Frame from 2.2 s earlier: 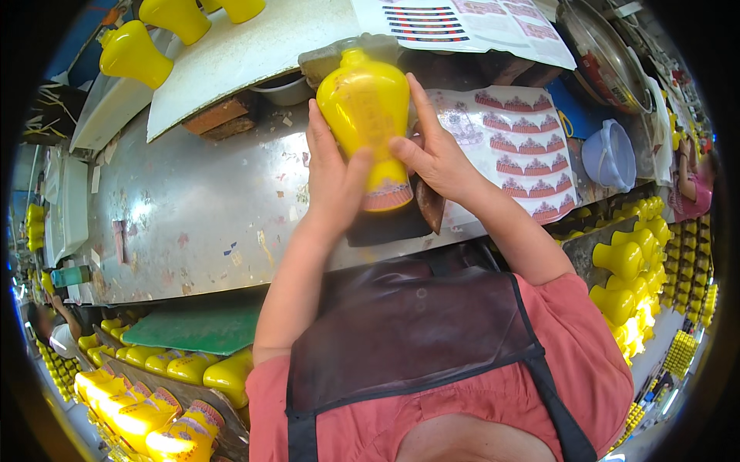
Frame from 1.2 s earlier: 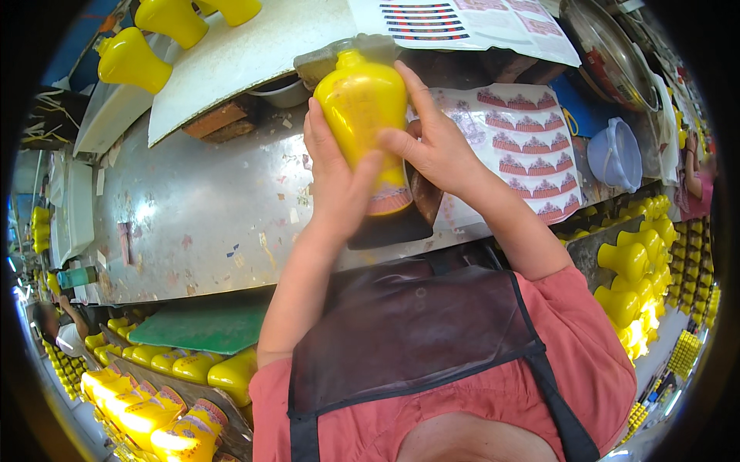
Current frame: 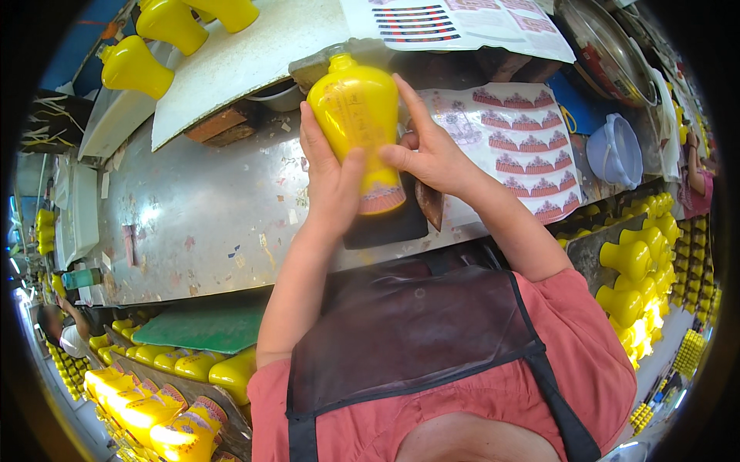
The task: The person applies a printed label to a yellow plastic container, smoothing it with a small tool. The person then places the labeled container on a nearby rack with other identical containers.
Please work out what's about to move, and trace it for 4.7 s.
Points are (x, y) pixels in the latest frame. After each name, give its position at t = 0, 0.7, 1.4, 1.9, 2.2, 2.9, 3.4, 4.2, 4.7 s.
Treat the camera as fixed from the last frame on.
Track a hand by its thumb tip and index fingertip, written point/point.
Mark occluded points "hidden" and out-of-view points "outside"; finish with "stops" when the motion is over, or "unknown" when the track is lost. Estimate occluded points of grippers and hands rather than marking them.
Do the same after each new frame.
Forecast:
flat brown scraper: (429, 201) (418, 108) (425, 185) (414, 173) (408, 152) (405, 167) (409, 162) (416, 155) (420, 148)
left hand: (352, 144)/(300, 104) (375, 161)/(302, 109) (349, 157)/(306, 116) (346, 126)/(299, 86) (332, 84)/(333, 75) (347, 86)/(333, 71) (351, 112)/(347, 82) (336, 89)/(335, 75) (337, 107)/(306, 83)
right hand: (382, 155)/(395, 84) (421, 82)/(410, 79) (408, 145)/(402, 126) (388, 122)/(393, 71) (360, 96)/(355, 65) (374, 116)/(362, 60) (374, 123)/(366, 67) (368, 91)/(364, 67) (360, 88)/(370, 67)

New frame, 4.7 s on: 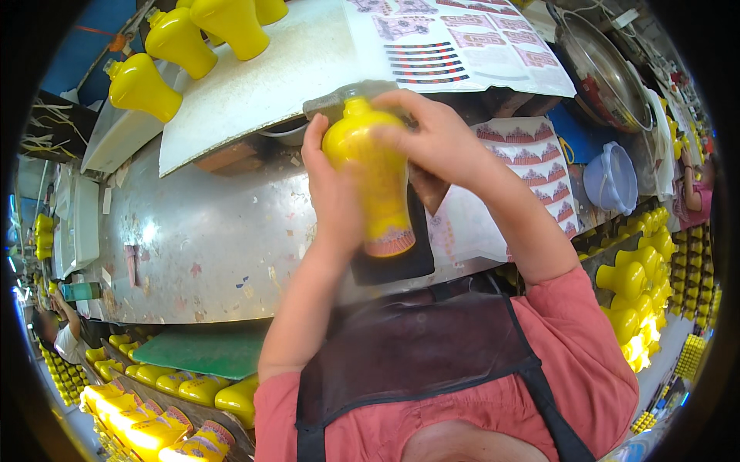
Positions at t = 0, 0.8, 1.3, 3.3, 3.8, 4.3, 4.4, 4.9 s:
flat brown scraper: (429, 191) (441, 227) (433, 156) (403, 206) (440, 217) (435, 237) (431, 234) (446, 197)
left hand: (351, 150)/(318, 121) (358, 191)/(319, 147) (381, 193)/(314, 147) (334, 132)/(339, 115) (317, 138)/(318, 115) (361, 182)/(310, 145) (361, 179)/(311, 144) (368, 187)/(314, 142)
right hand: (374, 133)/(381, 107) (403, 198)/(411, 128) (432, 127)/(421, 125) (424, 214)/(421, 208) (419, 172)/(410, 144) (396, 196)/(398, 137) (394, 196)/(397, 138) (419, 139)/(413, 110)

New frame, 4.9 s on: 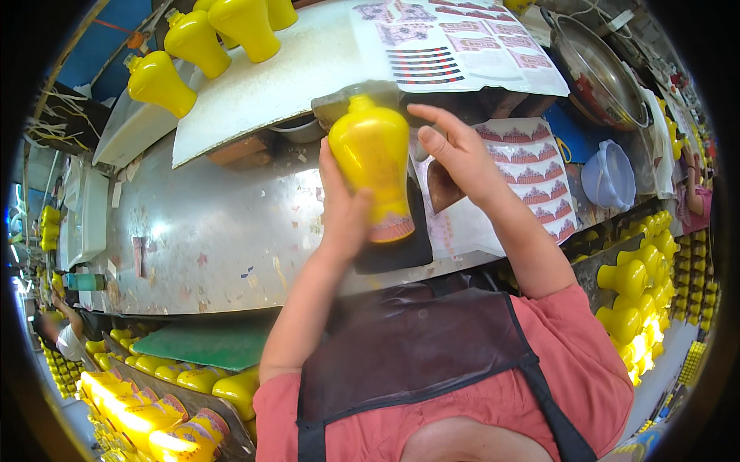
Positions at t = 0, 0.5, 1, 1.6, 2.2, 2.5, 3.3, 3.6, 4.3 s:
flat brown scraper: (443, 188) (428, 167) (433, 183) (410, 196) (382, 211) (410, 180) (351, 114) (372, 111) (383, 111)
left hand: (370, 180)/(321, 138) (353, 120)/(348, 113) (361, 120)/(351, 113) (340, 110)/(352, 110) (356, 129)/(349, 113) (335, 128)/(343, 113) (377, 151)/(332, 114) (377, 153)/(324, 113) (341, 118)/(348, 109)
right hand: (417, 133)/(412, 108) (381, 124)/(384, 108) (391, 125)/(380, 102) (391, 244)/(371, 237) (410, 220)/(398, 216) (423, 187)/(424, 176) (351, 107)/(341, 94) (370, 100)/(358, 87) (390, 101)/(383, 82)

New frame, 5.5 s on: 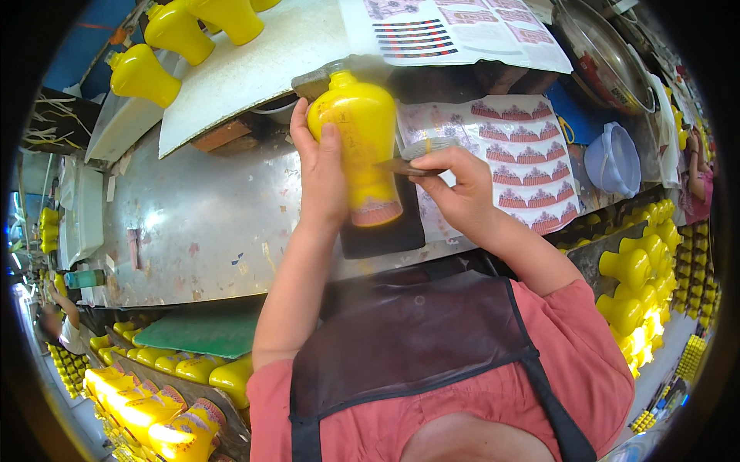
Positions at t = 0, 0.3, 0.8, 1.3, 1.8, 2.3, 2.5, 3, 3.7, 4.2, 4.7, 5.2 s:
flat brown scraper: (405, 169) (401, 185) (397, 120) (367, 71) (396, 88) (413, 157) (358, 220) (352, 158) (344, 75) (364, 82) (373, 193) (393, 187)
left hand: (328, 121)/(309, 101) (326, 125)/(309, 105) (353, 150)/(301, 114) (377, 160)/(310, 113) (344, 100)/(337, 90) (299, 105)/(330, 88) (282, 107)/(326, 85) (300, 122)/(316, 98) (370, 146)/(314, 110) (364, 147)/(297, 103) (337, 125)/(315, 101) (344, 133)/(306, 113)
right hand: (415, 188)/(415, 176) (408, 194)/(406, 177) (393, 132)/(399, 106) (369, 66)/(367, 45) (395, 96)/(391, 79) (420, 169)/(425, 153) (383, 221)/(369, 214) (383, 228)/(361, 220) (344, 65)/(332, 49) (361, 71)/(353, 50) (398, 189)/(386, 183) (412, 195)/(406, 182)

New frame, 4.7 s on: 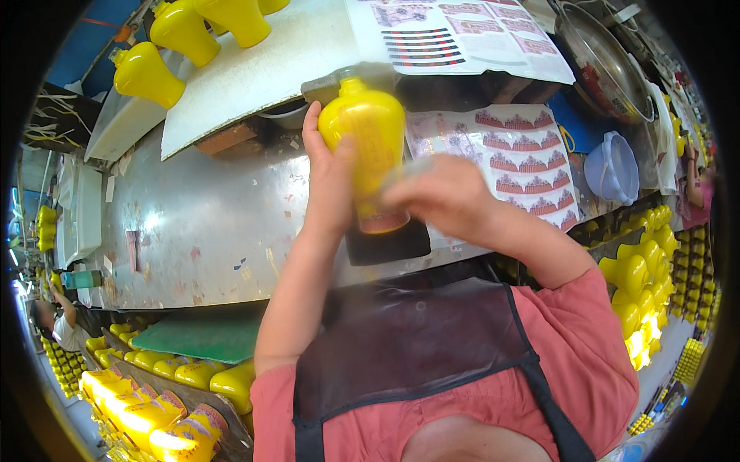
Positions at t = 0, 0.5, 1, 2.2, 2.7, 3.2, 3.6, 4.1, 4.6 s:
flat brown scraper: (382, 201) (400, 195) (417, 159) (362, 88) (386, 212) (378, 180) (361, 221) (438, 171) (451, 220)
left hand: (346, 132)/(322, 107) (352, 140)/(312, 118) (386, 176)/(313, 129) (388, 184)/(317, 134) (358, 176)/(325, 138) (390, 221)/(353, 153) (389, 212)/(346, 157) (372, 212)/(329, 166) (382, 215)/(328, 159)
right hand: (405, 197)/(395, 191) (418, 203)/(413, 190) (418, 161)/(419, 138) (364, 78)/(358, 59) (411, 217)/(406, 218) (396, 196)/(387, 194) (392, 217)/(383, 215) (443, 160)/(436, 146) (436, 177)/(415, 154)

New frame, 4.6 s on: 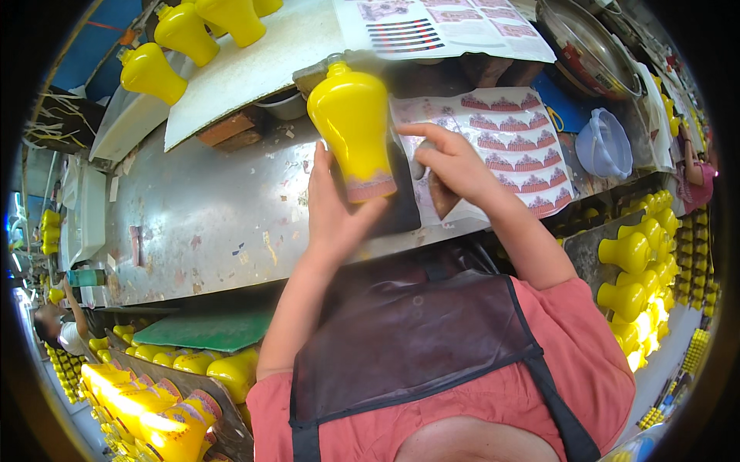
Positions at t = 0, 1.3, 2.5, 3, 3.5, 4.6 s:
flat brown scraper: (442, 196) hidden hidden hidden hidden (501, 206)
thin translucent printed decal: hidden (428, 187) (458, 195) (457, 197) (457, 207) (404, 139)
left hand: (373, 193)/(319, 140) (379, 188)/(323, 152) (381, 192)/(330, 153) (377, 188)/(337, 147) (376, 189)/(338, 147) (396, 171)/(378, 120)
right hand: (424, 155)/(403, 136) (455, 216)/(437, 191) (450, 244)/(449, 206) (458, 238)/(453, 207) (463, 230)/(461, 224) (438, 155)/(412, 123)

